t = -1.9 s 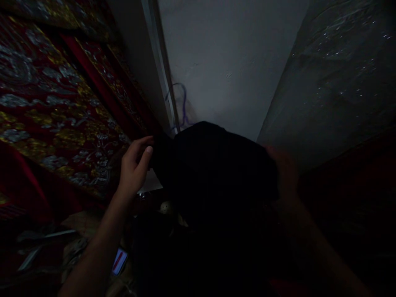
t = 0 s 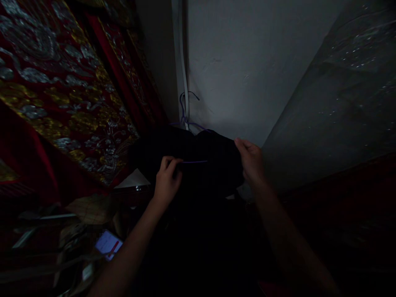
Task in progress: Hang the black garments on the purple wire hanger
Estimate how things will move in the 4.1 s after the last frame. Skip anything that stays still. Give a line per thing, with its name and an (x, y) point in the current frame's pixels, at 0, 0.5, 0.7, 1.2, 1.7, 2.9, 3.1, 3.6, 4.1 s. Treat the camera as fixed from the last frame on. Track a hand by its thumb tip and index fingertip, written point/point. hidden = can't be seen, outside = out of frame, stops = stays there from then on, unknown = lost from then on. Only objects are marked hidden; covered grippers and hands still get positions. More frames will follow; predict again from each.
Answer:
black garment: (192, 186) (183, 183) (184, 182) (187, 184) (179, 181) (188, 194) (188, 211) (198, 215) (186, 198)
left hand: (178, 170)/(183, 161) (181, 192)/(174, 184) (185, 193)/(179, 187) (190, 205)/(188, 205) (185, 190)/(184, 191) (157, 186)/(156, 188) (176, 188)/(178, 189) (187, 199)/(191, 200) (157, 195)/(155, 197)
right hand: (236, 141)/(236, 145) (193, 189)/(187, 201) (189, 191)/(190, 203) (185, 198)/(185, 210) (188, 140)/(187, 151) (186, 188)/(185, 188) (180, 198)/(184, 184) (201, 170)/(192, 168) (198, 154)/(202, 161)

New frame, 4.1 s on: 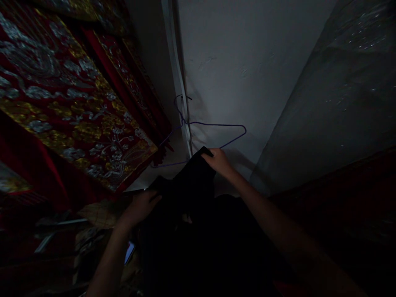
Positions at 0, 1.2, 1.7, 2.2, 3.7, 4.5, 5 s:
black garment: (192, 198) (199, 178) (206, 186) (202, 178) (194, 191) (194, 191) (181, 193)
purple wire hanger: (191, 138) (188, 131) (186, 131) (187, 129) (212, 136) (192, 135) (192, 135)
left hand: (163, 197)/(161, 199) (157, 147)/(161, 144) (156, 142)/(159, 140) (156, 142)/(158, 142) unknown
right hand: (201, 154)/(205, 160) (230, 133)/(227, 130) unknown

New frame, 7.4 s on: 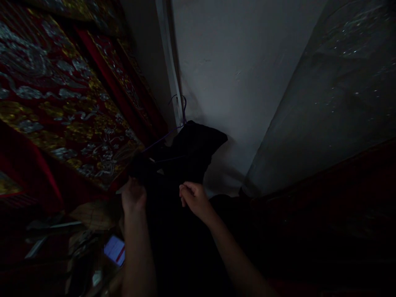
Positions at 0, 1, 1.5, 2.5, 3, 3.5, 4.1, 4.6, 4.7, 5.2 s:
black garment: (170, 194) (201, 208) (195, 195) (210, 180) (209, 184) (223, 178) (180, 221) (177, 184) (182, 177) (198, 187)
purple wire hanger: (181, 138) (181, 138) (201, 135) (187, 132) (186, 134) (211, 115) (155, 188) (171, 132) (172, 124) (175, 135)
left hand: (136, 172)/(141, 180) (186, 197)/(190, 194) (154, 186)/(153, 188) (153, 145)/(152, 141) (156, 148)/(157, 148) (162, 140)/(165, 135) (158, 191)/(159, 197) (149, 168)/(149, 156) (166, 176)/(166, 159) (188, 197)/(186, 194)
right hand: (180, 185)/(182, 196) (195, 159)/(189, 150) (206, 156)/(213, 163) (232, 135)/(231, 139) unknown

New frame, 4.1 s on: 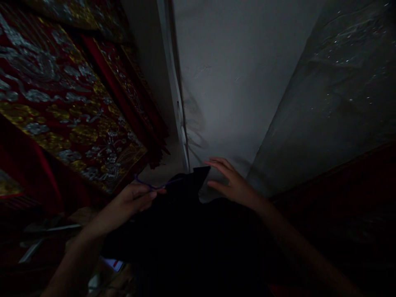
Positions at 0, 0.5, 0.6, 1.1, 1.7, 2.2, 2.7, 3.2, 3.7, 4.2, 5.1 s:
black garment: (179, 223) (177, 186) (182, 179) (198, 189) (186, 188) (189, 188) (185, 186) (183, 194) (183, 195) (175, 196) (201, 210)
purple wire hanger: (156, 190) (173, 135) (175, 128) (177, 139) stops
left hand: (158, 193)/(159, 199) (150, 170)/(150, 158) (166, 178)/(167, 161) (187, 200)/(185, 196) (193, 206)/(197, 205) (191, 208)/(193, 210) (191, 205)/(193, 207) (180, 161)/(182, 154) (179, 153)/(180, 155) (136, 177)/(138, 185) (186, 205)/(190, 204)
right hand: (208, 184)/(202, 170) (218, 128)/(217, 136) (223, 124)/(221, 132) (233, 154)/(238, 151) (196, 199)/(199, 206) (196, 197)/(197, 207) (198, 169)/(197, 176) (187, 160)/(186, 169) (183, 156)/(183, 166) (189, 191)/(189, 200) (202, 164)/(195, 156)

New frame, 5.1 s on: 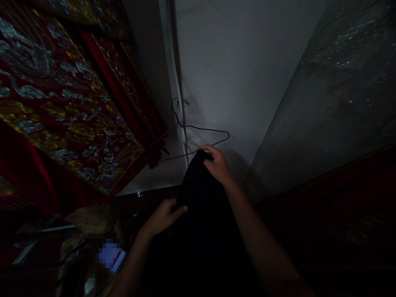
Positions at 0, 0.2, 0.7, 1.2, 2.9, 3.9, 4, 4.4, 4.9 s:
black garment: (201, 210) (196, 211) (189, 195) (192, 178) (198, 173) (201, 208) (211, 187) (195, 174) (199, 192)
purple wire hanger: (181, 140) (181, 140) (189, 140) (185, 135) (171, 126) (196, 155) (208, 134) (192, 126) (186, 140)
left hand: (186, 205)/(189, 204) (180, 203)/(183, 202) (147, 178)/(146, 181) (153, 150)/(158, 144) (144, 144)/(146, 138) unknown
right hand: (202, 163)/(195, 155) (195, 158)/(188, 154) (201, 161)/(203, 164) unknown

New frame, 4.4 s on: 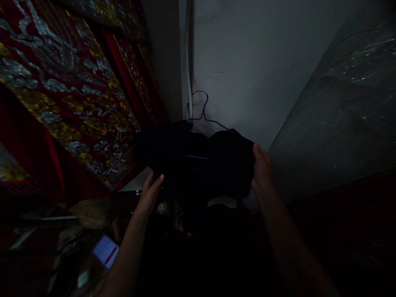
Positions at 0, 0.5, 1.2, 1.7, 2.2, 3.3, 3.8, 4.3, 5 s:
black garment: (198, 177) (201, 196) (189, 193) (188, 195) (191, 195) (190, 191) (188, 190) (193, 195) (186, 196)
purple wire hanger: (201, 130) (194, 143) (198, 139) stops
left hand: (163, 173)/(162, 166) (167, 187)/(163, 181) (175, 198)/(171, 194) (182, 209)/(171, 196) (196, 216)/(197, 215) (191, 215)/(192, 221) (193, 207)/(190, 214) (188, 163)/(191, 158) (158, 189)/(158, 192)
right hand: (252, 142)/(245, 140) (251, 153)/(245, 151) (198, 200)/(193, 216) (193, 204)/(198, 216) (195, 206)/(203, 217) (192, 210)/(195, 219) (200, 154)/(200, 162) (194, 157)/(193, 167) (198, 197)/(196, 207)

